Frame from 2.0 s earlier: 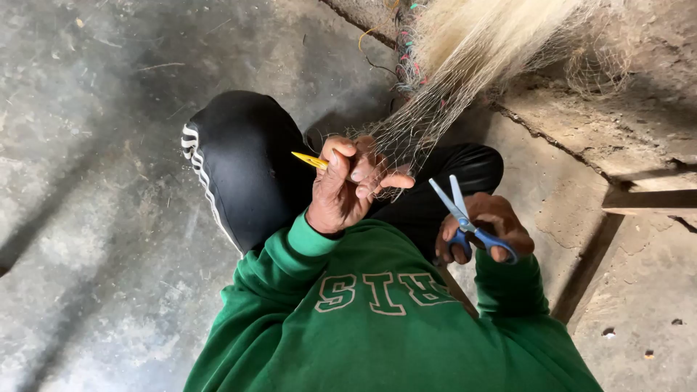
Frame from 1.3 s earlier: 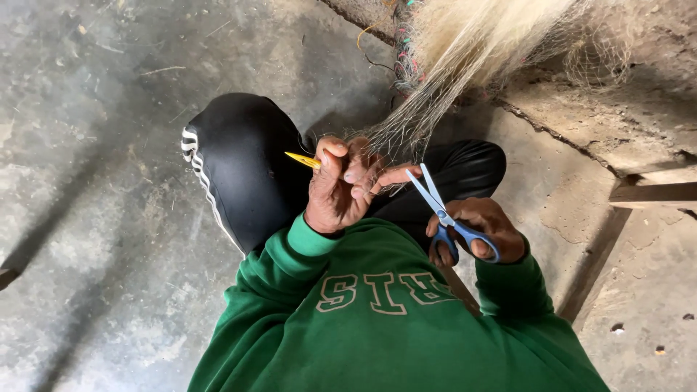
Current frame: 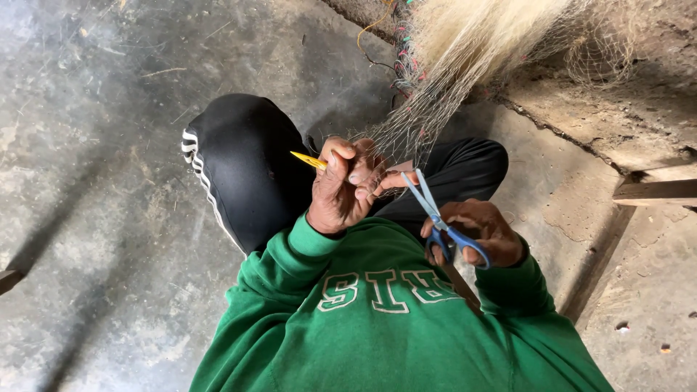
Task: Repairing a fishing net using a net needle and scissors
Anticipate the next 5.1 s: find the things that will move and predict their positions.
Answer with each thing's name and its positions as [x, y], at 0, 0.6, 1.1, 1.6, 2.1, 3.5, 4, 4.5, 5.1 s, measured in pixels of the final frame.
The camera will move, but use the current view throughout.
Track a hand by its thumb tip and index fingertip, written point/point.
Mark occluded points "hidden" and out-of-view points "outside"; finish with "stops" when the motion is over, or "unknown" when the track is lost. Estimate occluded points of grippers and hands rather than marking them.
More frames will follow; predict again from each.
blue-handled scissors: [439, 223] [430, 242] [427, 245] [442, 258] [360, 143] hidden hidden hidden [347, 146]
yellow net needle: [319, 164] [318, 164] [320, 165] [318, 164] [342, 171] [609, 274] [450, 186] [440, 186] [442, 186]
pale nylon fishing net: [462, 60] [461, 61] [459, 63] [457, 61] [468, 59] [463, 66] [459, 74] [454, 78] [447, 79]
left hand: [335, 156]/[350, 154] [333, 157]/[348, 156] [338, 158]/[351, 157] [336, 156]/[351, 154] [368, 165]/[384, 168] [370, 183]/[370, 169] [357, 182]/[362, 160] [357, 185]/[365, 163] [357, 198]/[367, 171]
right hand: [464, 265]/[429, 241] [457, 275]/[420, 246] [455, 278]/[418, 248] [450, 276]/[420, 246] [412, 162]/[414, 150] [609, 283]/[575, 266] [445, 181]/[442, 181] [436, 183]/[435, 184] [442, 177]/[441, 184]

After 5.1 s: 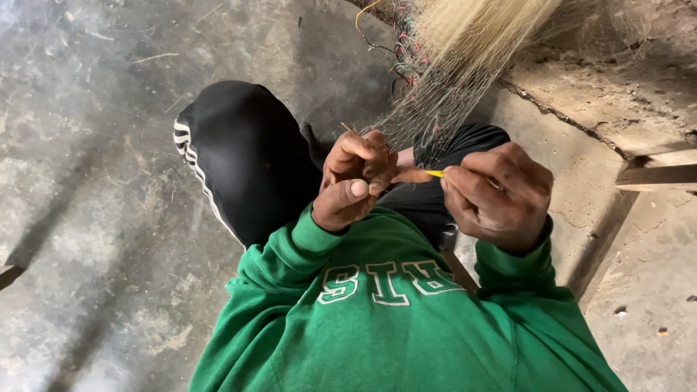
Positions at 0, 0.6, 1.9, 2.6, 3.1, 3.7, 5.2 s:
yellow net needle: [449, 175] [450, 175] [460, 260] [377, 308] [435, 184] [444, 156] [599, 45]
pale nylon fishing net: [456, 60] [460, 61] [456, 56] [475, 48] [466, 50] [460, 55] [461, 49]
left hand: [360, 189]/[370, 160] [362, 181]/[373, 156] [379, 199]/[382, 178] [426, 206]/[420, 184] [406, 165]/[418, 166] [407, 159]/[411, 170] [405, 171]/[380, 177]
right hand: [449, 165]/[448, 173] [454, 163]/[447, 173] [452, 272]/[457, 276] [377, 316]/[372, 300] [433, 178]/[431, 167] [445, 153]/[447, 157] [654, 18]/[614, 22]

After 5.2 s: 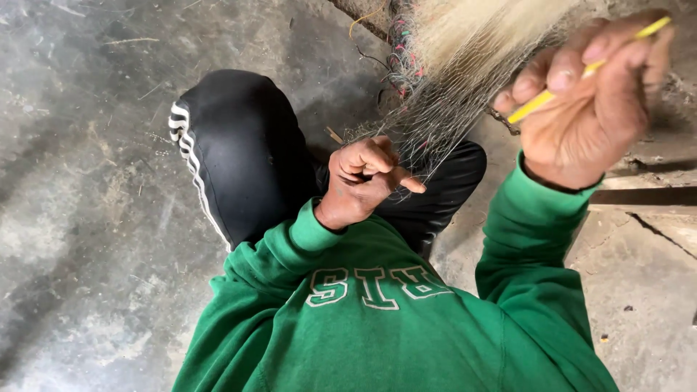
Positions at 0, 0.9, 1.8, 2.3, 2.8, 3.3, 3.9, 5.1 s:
yellow net needle: [589, 70] [503, 309] [475, 185] [453, 174] [415, 186] [370, 296] [359, 281] hidden
left hand: [402, 174]/[379, 177] [422, 191]/[410, 193] [399, 163]/[405, 180] [399, 161]/[402, 176] [408, 156]/[405, 173] [416, 190]/[410, 191] [425, 193]/[407, 180] [375, 194]/[371, 163]
right hand: [637, 51]/[602, 51] [491, 319]/[489, 297] [462, 178]/[458, 177] [446, 166]/[451, 169] [419, 183]/[416, 170] [379, 306]/[358, 301] [354, 293]/[349, 292] [438, 246]/[437, 252]

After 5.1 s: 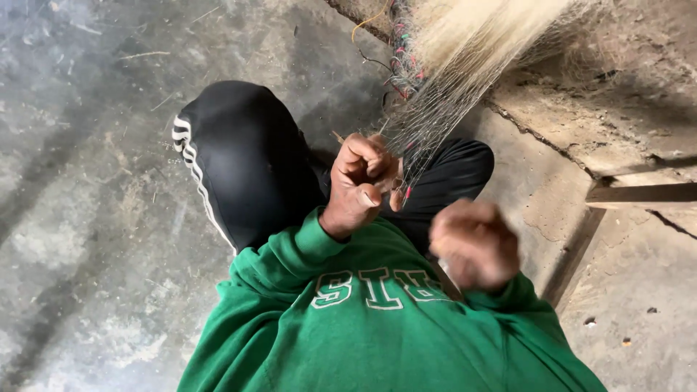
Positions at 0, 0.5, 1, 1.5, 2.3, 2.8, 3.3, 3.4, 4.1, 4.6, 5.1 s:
blue-handled scissors: [341, 139] [341, 139] [341, 139] [341, 139] [341, 139] [341, 139] hidden hidden hidden [421, 189] [426, 201]
yellow net needle: hidden [432, 188] [431, 192] [448, 197] [508, 289] [393, 216] [319, 164] [317, 163] [320, 165] [310, 157] [312, 160]
pale nylon fishing net: [464, 62] [464, 67] [465, 67] [469, 62] [463, 63] [478, 62] [471, 46] [471, 40] [486, 45] [480, 34] [481, 37]
left hand: [376, 198]/[372, 168] [397, 226]/[379, 183] [387, 211]/[382, 185] [403, 182]/[394, 181] [416, 162]/[388, 171] [407, 223]/[425, 190] [331, 145]/[364, 145] [326, 144]/[358, 140] [326, 144]/[358, 139] [316, 133]/[347, 124] [319, 137]/[348, 129]
right hand: [441, 249]/[441, 255] [432, 184]/[432, 186] [420, 187]/[429, 187] [443, 205]/[446, 190] [526, 314]/[521, 303] [393, 204]/[386, 202] [396, 167]/[409, 174] [372, 161]/[386, 166] [371, 152]/[358, 161] [424, 217]/[407, 192] [454, 241]/[402, 219]

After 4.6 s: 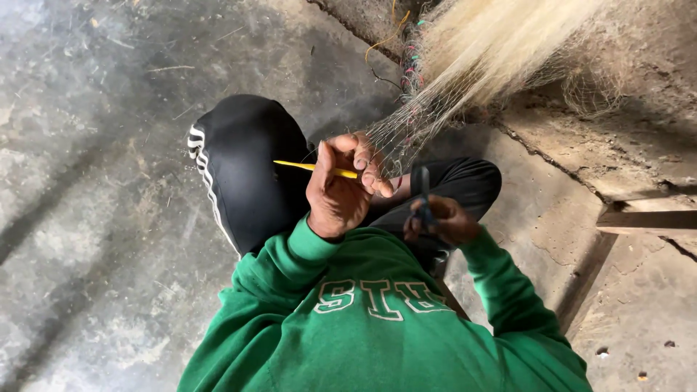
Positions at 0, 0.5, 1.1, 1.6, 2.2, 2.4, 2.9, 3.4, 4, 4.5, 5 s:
blue-handled scissors: [425, 205] [428, 215] [418, 202] [416, 203] [410, 183] [381, 163] [393, 166] [410, 171] [410, 171] hidden hidden
yellow net needle: [317, 168] [319, 170] [318, 171] [319, 172] [294, 135] [272, 110] [263, 120] [265, 122] [280, 125] [373, 141] [437, 152]
pale nylon fishing net: [479, 60] [480, 63] [476, 66] [477, 67] [506, 49] [529, 36] [515, 54] [522, 53] [528, 55] [507, 45] [520, 57]
left hand: [324, 146]/[353, 139] [327, 149]/[354, 143] [327, 151]/[354, 145] [327, 152]/[356, 147] [294, 105]/[345, 116] [270, 78]/[330, 87] [251, 93]/[303, 79] [256, 94]/[307, 82] [289, 92]/[323, 86] [379, 147]/[386, 127] [379, 146]/[423, 148]
right hand: [427, 232]/[411, 207] [453, 254]/[403, 232] [438, 236]/[399, 220] [433, 237]/[401, 220] [418, 192]/[406, 175] [381, 172]/[377, 159] [364, 164]/[359, 157] [473, 121]/[452, 82] [468, 208]/[453, 199] [387, 144]/[390, 117] [398, 167]/[400, 139]

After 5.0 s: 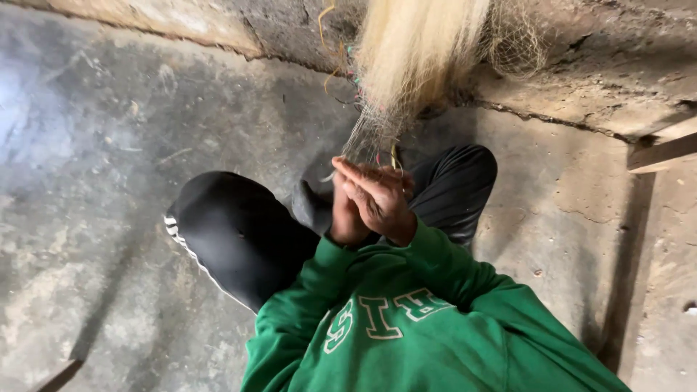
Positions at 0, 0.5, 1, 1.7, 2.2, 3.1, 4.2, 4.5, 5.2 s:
pale nylon fishing net: [409, 63] [420, 56] [413, 51] [418, 64] [407, 59] [400, 70] [394, 82] [400, 80] [406, 74]
left hand: [338, 174]/[380, 162] [326, 155]/[340, 151] [248, 145]/[265, 140] [254, 127]/[254, 117] [313, 180]/[362, 176] [325, 203]/[329, 212] [334, 190]/[340, 169] [356, 191]/[376, 185] [273, 226]/[281, 206]
right hand: [343, 192]/[334, 168] [331, 196]/[324, 179] [376, 143]/[333, 156] [439, 181]/[416, 166] [369, 201]/[349, 171] [427, 157]/[390, 145] [389, 205]/[376, 203] [367, 196]/[348, 184] [400, 163]/[327, 172]

